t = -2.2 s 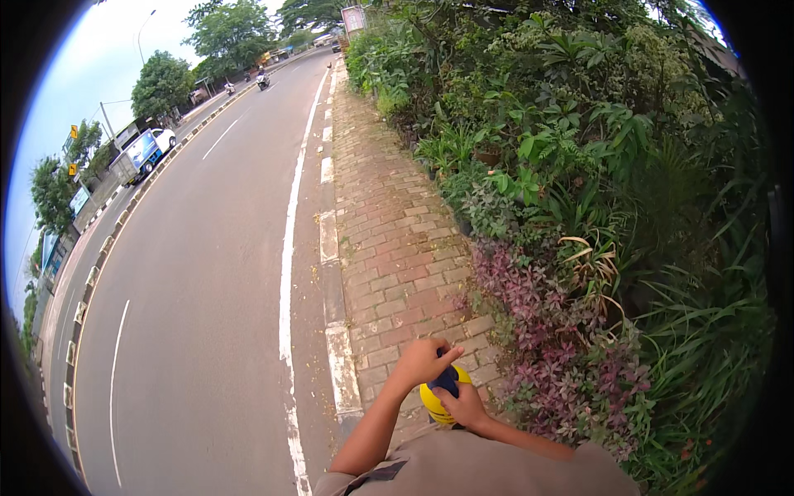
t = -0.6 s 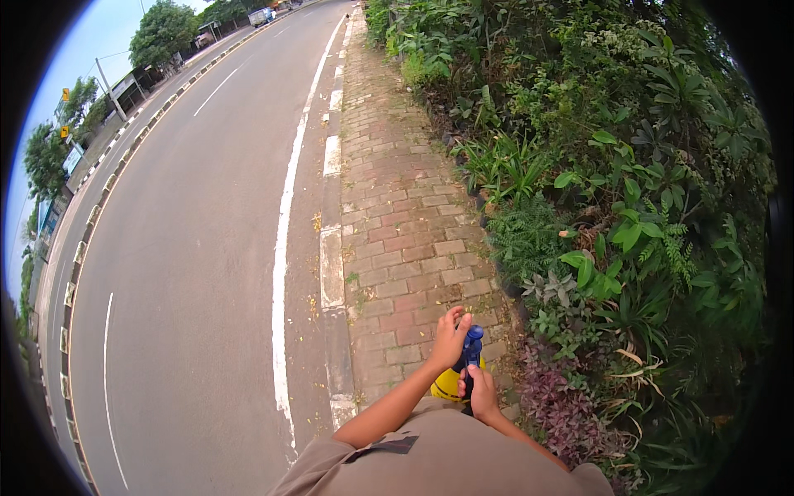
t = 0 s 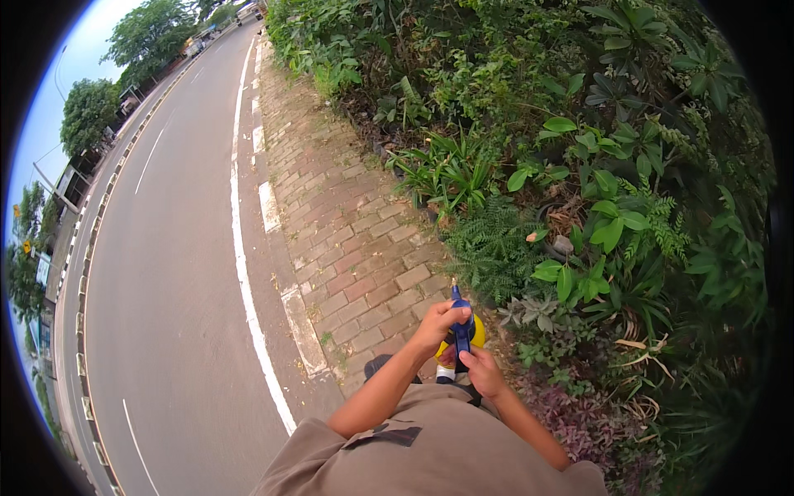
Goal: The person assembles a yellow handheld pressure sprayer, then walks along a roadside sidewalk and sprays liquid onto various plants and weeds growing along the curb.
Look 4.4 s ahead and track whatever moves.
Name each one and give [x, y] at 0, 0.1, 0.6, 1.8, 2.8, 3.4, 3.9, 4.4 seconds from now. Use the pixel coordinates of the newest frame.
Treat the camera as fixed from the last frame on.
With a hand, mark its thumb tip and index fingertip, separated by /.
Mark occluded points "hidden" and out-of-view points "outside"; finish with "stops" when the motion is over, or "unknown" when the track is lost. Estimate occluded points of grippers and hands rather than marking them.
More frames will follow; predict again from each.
yellow pressure sprayer with blue pump head: [463, 332] [466, 298] [434, 284] [418, 274] [429, 336] [417, 340] [391, 311] [338, 278]
left hand: [466, 310]/[467, 315] [471, 281]/[473, 284] [448, 249]/[450, 256] [431, 242]/[436, 250] [432, 294]/[437, 301] [420, 298]/[429, 309] [386, 279]/[398, 290] [354, 239]/[366, 249]
right hand: [462, 347]/[452, 357] [467, 319]/[456, 332] [438, 287]/[428, 297] [421, 280]/[413, 289] [427, 338]/[419, 349] [413, 342]/[406, 353] [384, 311]/[378, 322] [348, 276]/[340, 284]

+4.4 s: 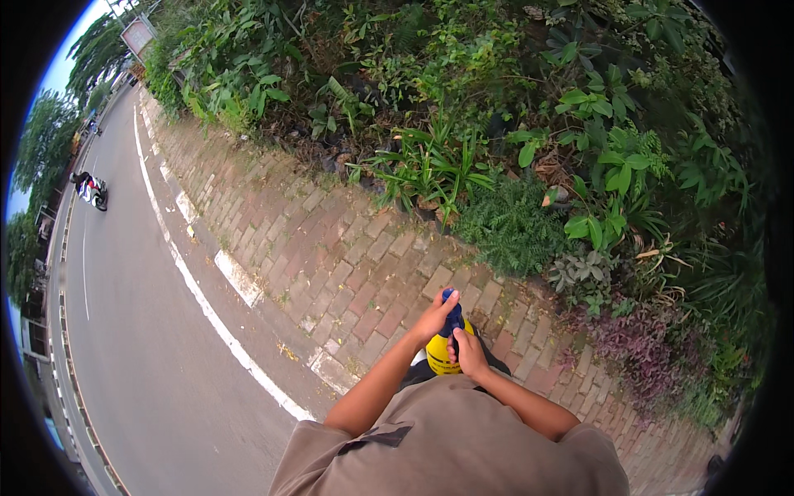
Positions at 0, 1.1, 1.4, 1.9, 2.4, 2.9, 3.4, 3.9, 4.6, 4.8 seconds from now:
yellow pressure sprayer with blue pump head: [449, 340] [443, 243] [437, 235] [397, 238] [378, 239] [380, 233] [387, 245] [434, 254] [465, 267] [467, 264]
left hand: [454, 292]/[453, 292] [422, 230]/[423, 242] [419, 224]/[420, 240] [395, 223]/[402, 233] [376, 222]/[383, 231] [392, 198]/[399, 202] [402, 232]/[412, 220] [441, 235]/[443, 213] [472, 253]/[460, 222] [470, 252]/[458, 221]
right hand: [457, 332]/[451, 344] [441, 239]/[436, 251] [436, 236]/[430, 244] [393, 228]/[386, 243] [374, 236]/[368, 243] [380, 242]/[371, 251] [389, 249]/[381, 259] [431, 255]/[425, 265] [463, 267]/[457, 281] [462, 266]/[458, 278]

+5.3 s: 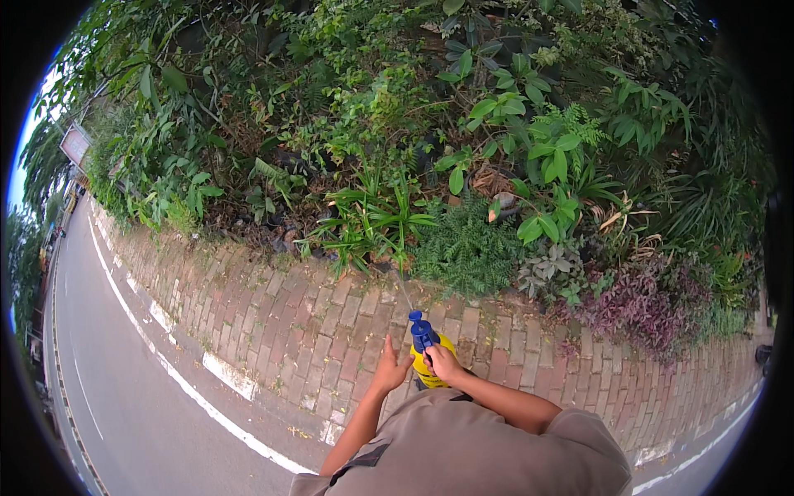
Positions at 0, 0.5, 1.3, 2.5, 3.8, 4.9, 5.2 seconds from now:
yellow pressure sprayer with blue pump head: [428, 350] [449, 377] [508, 329] [552, 320] [533, 321] [537, 323] [553, 312]
left hand: [414, 358]/[385, 337] [449, 395]/[424, 376] [508, 345]/[487, 335] [546, 271]/[541, 266] [539, 270]/[548, 260] [544, 302]/[558, 288] [554, 261]/[572, 254]
right hand: [428, 346]/[426, 357] [453, 379]/[451, 389] [512, 330]/[511, 340] [538, 335]/[543, 341] [520, 340]/[526, 347] [531, 333]/[535, 337] [537, 329]/[542, 335]

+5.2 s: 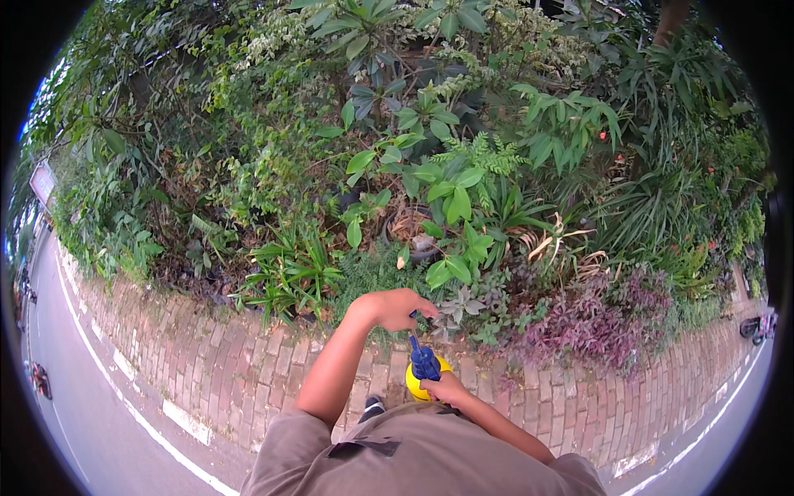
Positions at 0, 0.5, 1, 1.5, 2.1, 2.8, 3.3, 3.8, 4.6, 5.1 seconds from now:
yellow pressure sprayer with blue pump head: [427, 372] [435, 381] [445, 382] [456, 376] [463, 383] [455, 381] [441, 385] [451, 390] [439, 394] [443, 388]
left hand: [410, 324]/[437, 314] [452, 342]/[449, 337] [466, 340]/[458, 342] [462, 309]/[438, 324] [498, 345]/[483, 343] [476, 349]/[452, 362] [446, 253]/[425, 246] [468, 346]/[459, 351] [441, 336]/[423, 347] [441, 279]/[412, 263]
right hand: [422, 386]/[428, 391] [428, 395]/[434, 399] [436, 393]/[442, 396] [445, 395]/[452, 398] [453, 400]/[460, 403] [447, 399]/[453, 401] [441, 401]/[446, 402] [446, 410]/[448, 408] [437, 412]/[440, 409] [444, 408]/[447, 409]

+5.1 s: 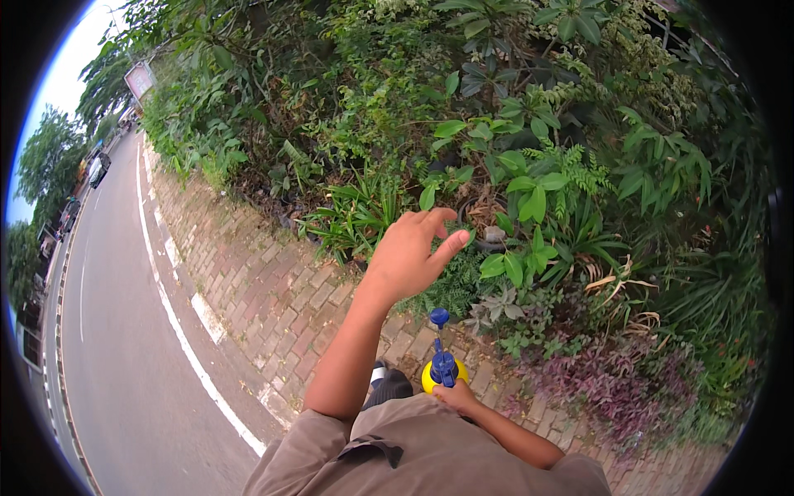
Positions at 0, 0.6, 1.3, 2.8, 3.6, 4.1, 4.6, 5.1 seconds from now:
yellow pressure sprayer with blue pump head: [444, 372] [443, 377] [443, 368] [449, 388] [443, 372] [442, 384] [444, 377] [439, 376]
left hand: [467, 243]/[449, 222] [470, 339]/[464, 342] [471, 340]/[445, 341] [493, 377]/[471, 369] [451, 311]/[436, 313] [463, 356]/[448, 361] [417, 336]/[427, 339] [419, 365]/[435, 385]
right hand: [435, 391]/[438, 394] [434, 393]/[438, 396] [433, 392]/[438, 395] [439, 390]/[444, 395] [433, 388]/[435, 388] [426, 400]/[430, 402] [437, 384]/[438, 388] [438, 370]/[432, 373]

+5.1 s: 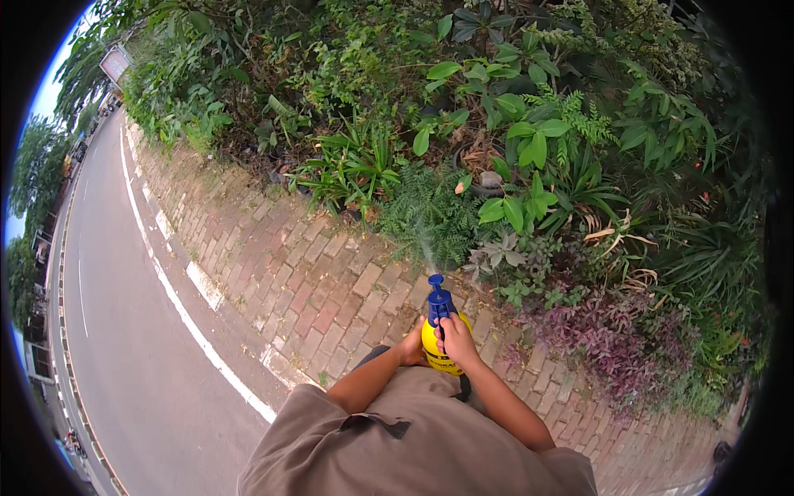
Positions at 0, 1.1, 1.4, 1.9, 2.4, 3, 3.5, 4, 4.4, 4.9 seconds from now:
yellow pressure sprayer with blue pump head: [443, 326] [415, 389] [430, 400] [465, 452] [468, 447] [460, 389] [453, 370] [444, 369] [449, 374] [474, 349]
left hand: [422, 315]/[439, 336] [400, 370]/[419, 392] [414, 376]/[433, 395] [446, 407]/[453, 417] [444, 405]/[451, 412] [428, 361]/[434, 366] [423, 337]/[430, 342] [428, 331]/[435, 337] [430, 347]/[437, 354] [438, 331]/[445, 337]
right hand: [443, 320]/[437, 324] [414, 397]/[407, 407] [433, 408]/[424, 416] [464, 452]/[457, 459] [471, 455]/[462, 458] [474, 393]/[461, 399] [462, 377]/[451, 379] [453, 379]/[442, 382] [461, 383]/[448, 386] [488, 354]/[476, 360]

